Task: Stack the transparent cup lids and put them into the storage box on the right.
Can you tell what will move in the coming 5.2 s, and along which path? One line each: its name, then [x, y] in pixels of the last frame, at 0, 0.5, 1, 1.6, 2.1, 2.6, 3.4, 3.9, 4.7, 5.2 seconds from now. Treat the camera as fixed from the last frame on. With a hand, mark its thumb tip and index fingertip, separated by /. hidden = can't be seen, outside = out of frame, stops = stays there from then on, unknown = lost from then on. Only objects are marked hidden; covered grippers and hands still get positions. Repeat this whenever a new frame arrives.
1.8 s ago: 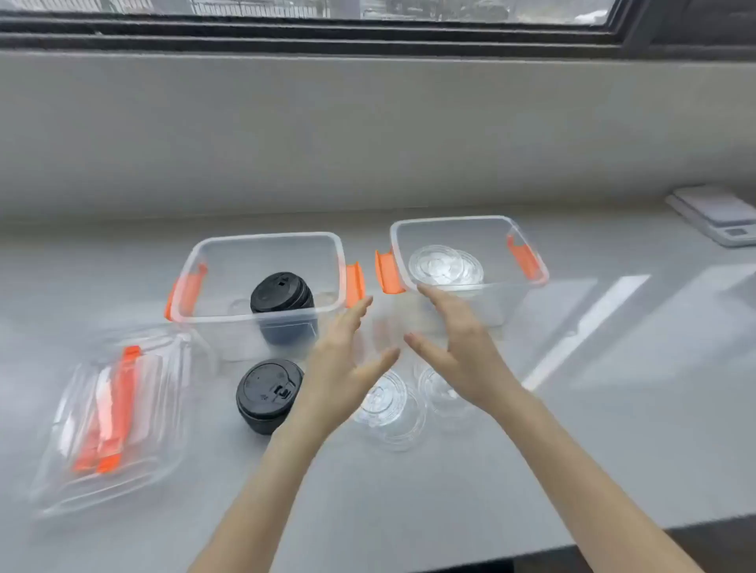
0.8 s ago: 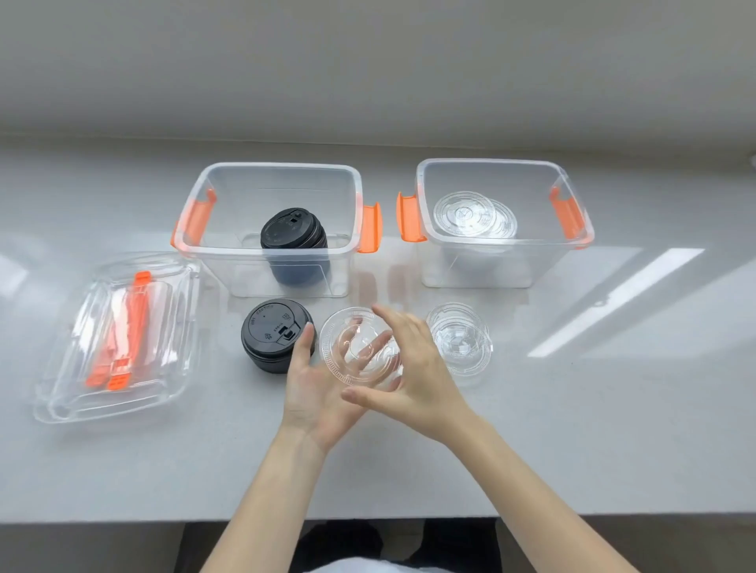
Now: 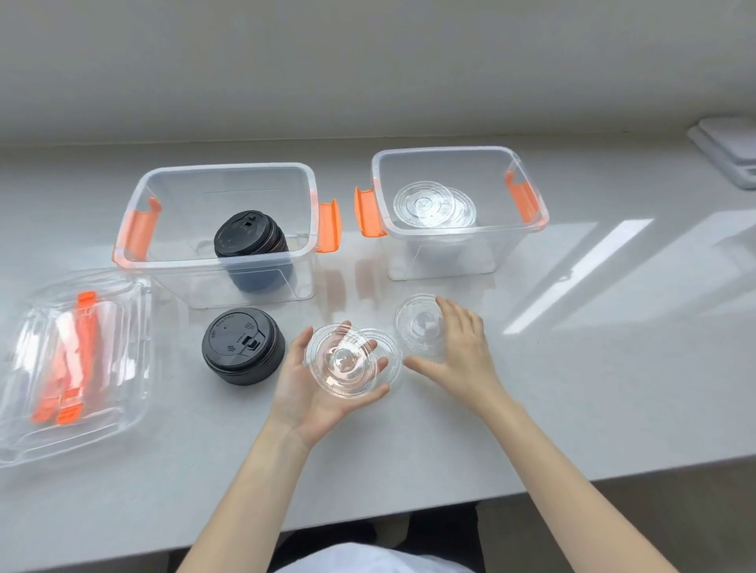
transparent cup lid: [347, 362] [328, 356] [298, 362] [328, 348] [338, 342] [355, 333] hidden hidden hidden hidden
transparent cup lid: [423, 324] [336, 355] hidden hidden hidden hidden hidden hidden hidden hidden
transparent cup lid: [376, 359] [370, 359] [365, 359] [337, 344] hidden hidden hidden hidden hidden hidden
transparent cup lid: [429, 347] [429, 347] [429, 347] [429, 347] [420, 321] [410, 298] [459, 184] [456, 173] [446, 198] [441, 201]
left hand: [321, 328]/[354, 327] [309, 320]/[357, 318] [267, 330]/[314, 323] [307, 316]/[354, 311] [314, 313]/[364, 315] [335, 302]/[380, 307] [425, 160]/[470, 165] [429, 175]/[434, 168] [425, 182]/[405, 175] [395, 127]/[396, 123]
right hand: [403, 358]/[438, 297] [323, 411]/[336, 312] [363, 403]/[366, 319] [328, 400]/[334, 300] [402, 358]/[425, 286] [389, 339]/[422, 254] [487, 192]/[480, 188] [476, 176]/[481, 168] [463, 192]/[466, 191] [432, 126]/[428, 124]

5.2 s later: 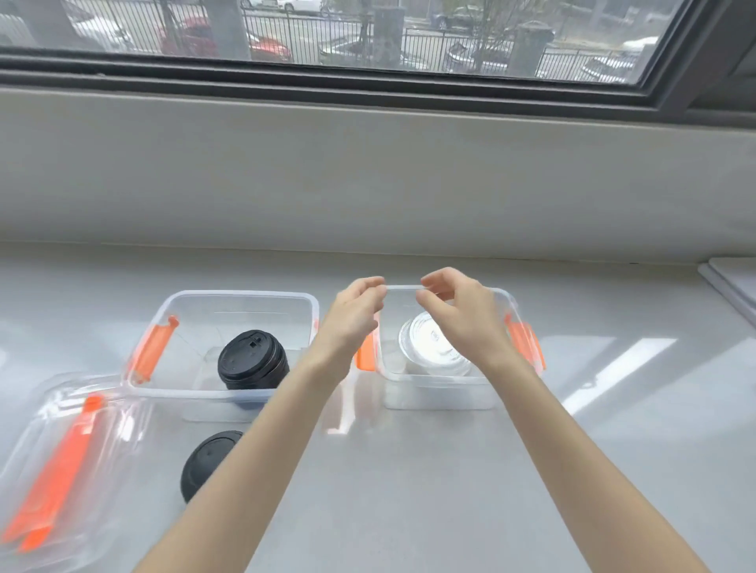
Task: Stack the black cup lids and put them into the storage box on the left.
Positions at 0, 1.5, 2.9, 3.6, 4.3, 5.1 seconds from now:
stack of black cup lids: [209, 463] [134, 421] [241, 340] [240, 345] [245, 344] [247, 345]
left hand: [385, 288]/[390, 278] [99, 414]/[112, 387] [237, 337]/[231, 327] [236, 339]/[234, 337] [232, 335]/[238, 342] [412, 317]/[414, 309]
right hand: [421, 287]/[420, 281] [170, 396]/[164, 406] [255, 328]/[261, 337] [252, 334]/[251, 341] [264, 333]/[255, 339] [469, 298]/[459, 302]

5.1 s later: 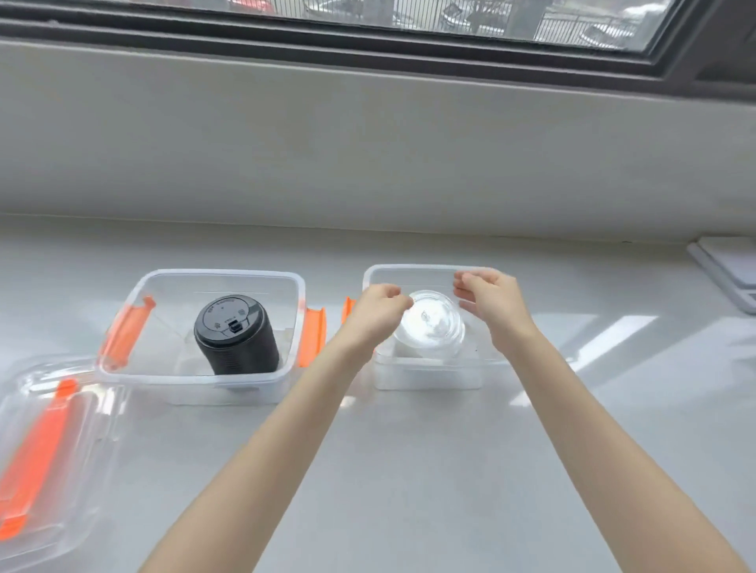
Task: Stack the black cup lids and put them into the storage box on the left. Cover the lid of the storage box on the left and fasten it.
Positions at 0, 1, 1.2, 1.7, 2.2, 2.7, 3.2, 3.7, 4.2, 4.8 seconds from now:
clear box lid with orange handle: [41, 456] [41, 456] [41, 456] [41, 456] [41, 456] [41, 456] [41, 456] [72, 445] [48, 448] [30, 271]
left hand: [407, 298]/[408, 290] [417, 316]/[398, 303] [423, 315]/[412, 304] [421, 319]/[416, 314] [405, 320]/[405, 312] [415, 301]/[401, 287] [131, 319]/[151, 306] outside outside [2, 288]/[56, 286]
right hand: [465, 278]/[454, 282] [448, 310]/[451, 302] [451, 314]/[446, 314] [450, 313]/[445, 312] [448, 306]/[447, 321] [452, 283]/[458, 280] [218, 319]/[189, 320] [107, 437]/[116, 435] [84, 437]/[98, 422] outside

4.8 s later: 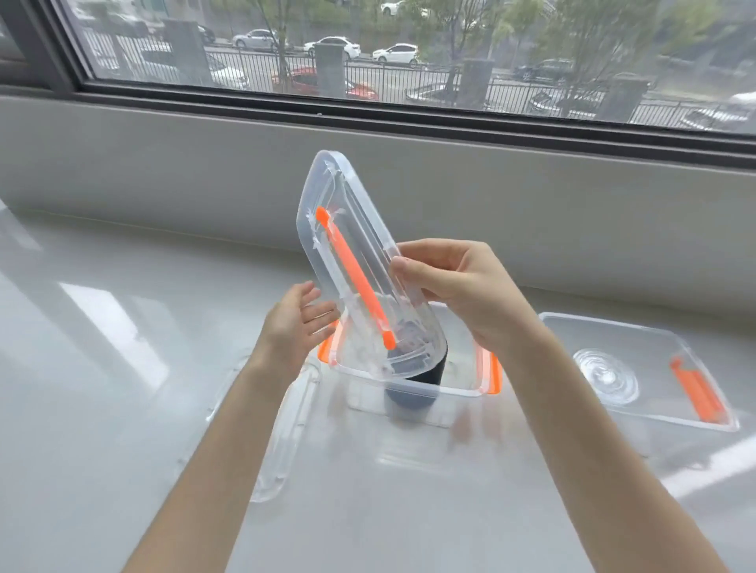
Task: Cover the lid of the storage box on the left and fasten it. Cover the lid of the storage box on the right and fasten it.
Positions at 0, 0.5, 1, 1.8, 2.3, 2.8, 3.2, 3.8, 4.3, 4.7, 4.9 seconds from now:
clear box lid with orange handle: [360, 274] [405, 323] [409, 339] [405, 342] [411, 346] stops
clear box lid with orange handle: [266, 428] [266, 428] [266, 428] [266, 428] [266, 428] [266, 428] [254, 420] [244, 421] [312, 318] [739, 287] outside
left hand: [312, 286]/[332, 290] [353, 296]/[355, 305] [356, 309]/[354, 327] [347, 321]/[333, 323] [345, 319]/[341, 333] [340, 320]/[342, 324] [252, 389]/[243, 373] [218, 419]/[198, 403] [263, 326]/[263, 346] [478, 283]/[492, 295] [510, 260]/[538, 270]
right hand: [391, 265]/[381, 257] [420, 370]/[408, 352] [416, 387]/[406, 368] [465, 359]/[512, 376] [482, 364]/[490, 376] [487, 350]/[488, 350] [322, 411]/[305, 410] [290, 437]/[299, 418] [355, 336]/[349, 297] [619, 308]/[615, 276] [690, 351]/[674, 320]

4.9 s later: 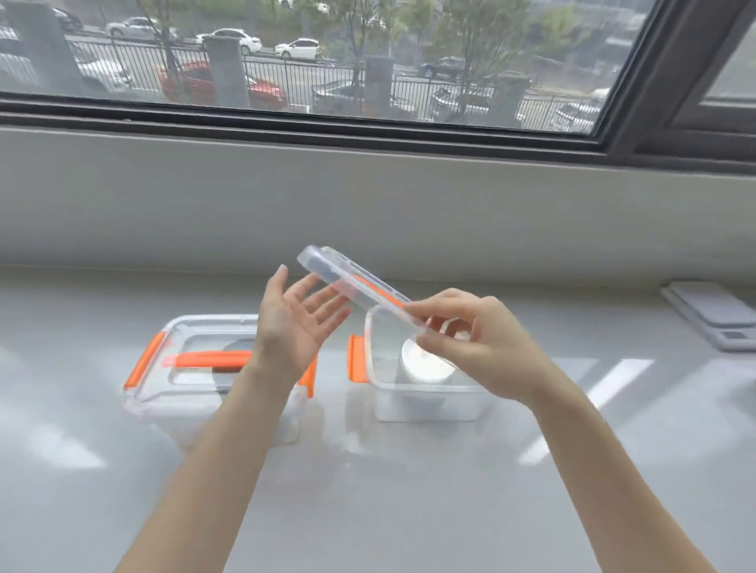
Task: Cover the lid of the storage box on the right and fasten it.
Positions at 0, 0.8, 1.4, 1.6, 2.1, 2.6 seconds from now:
clear box lid with orange handle: [378, 293] [443, 343] [437, 346] stops
left hand: [292, 267]/[329, 271] [378, 342]/[377, 348] [383, 350]/[371, 343] [375, 345]/[372, 357] [370, 344]/[367, 336] [371, 342]/[367, 336]
right hand: [415, 336]/[394, 312] [466, 386]/[448, 376] [495, 356]/[503, 357] [492, 356]/[508, 356] [497, 355]/[501, 328] [503, 351]/[497, 319]

